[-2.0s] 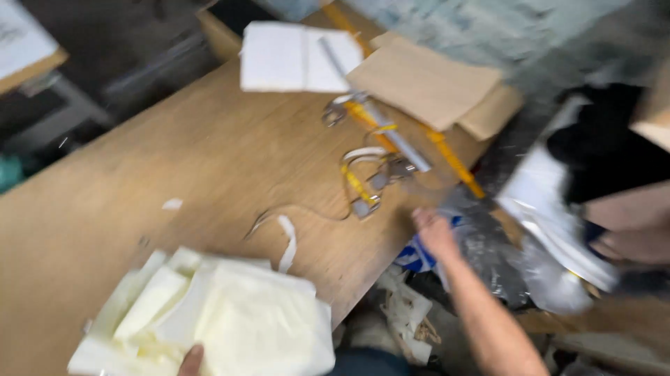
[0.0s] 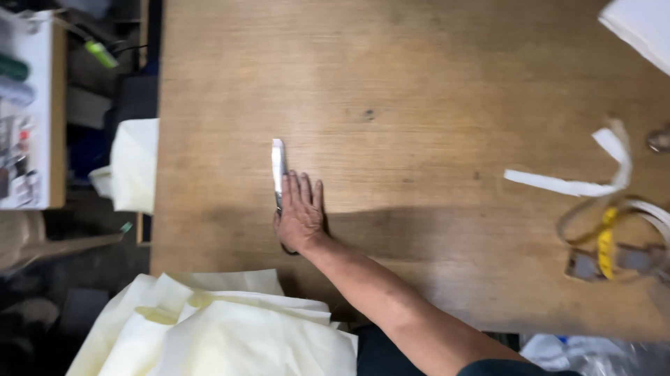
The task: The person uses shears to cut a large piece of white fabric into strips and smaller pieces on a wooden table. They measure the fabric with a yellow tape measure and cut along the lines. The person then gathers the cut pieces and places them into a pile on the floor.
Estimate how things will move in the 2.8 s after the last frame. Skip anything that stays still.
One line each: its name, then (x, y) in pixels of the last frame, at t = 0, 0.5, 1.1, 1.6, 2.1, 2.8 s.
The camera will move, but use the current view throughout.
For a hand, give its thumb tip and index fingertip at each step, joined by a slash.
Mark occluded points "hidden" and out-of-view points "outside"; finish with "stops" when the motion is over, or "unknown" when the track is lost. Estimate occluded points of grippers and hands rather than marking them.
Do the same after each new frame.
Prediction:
stack of cream fabric pieces: hidden hidden (493, 179) (560, 190) outside outside
metal shears with black handles: (280, 190) (493, 156) (604, 169) stops
large brown paper pattern: outside outside outside outside outside (476, 131)
right hand: (277, 214)/(288, 176) (498, 181)/(522, 152) outside outside outside (649, 235)/(648, 191)

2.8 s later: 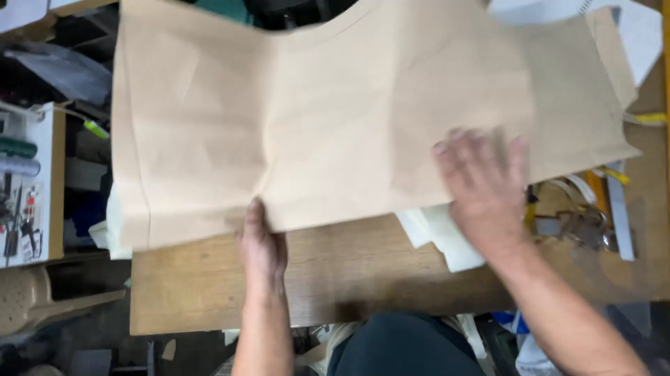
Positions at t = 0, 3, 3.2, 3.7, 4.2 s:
large brown paper pattern: (351, 131) (88, 212) (114, 227) (199, 226) (214, 211)
left hand: (256, 201)/(261, 193) outside (24, 283)/(30, 290) (117, 276)/(123, 278) (144, 337)/(138, 352)
right hand: (477, 183)/(436, 144) (224, 100)/(232, 95) (216, 104)/(221, 107) (229, 249)/(230, 218) (228, 253)/(230, 217)

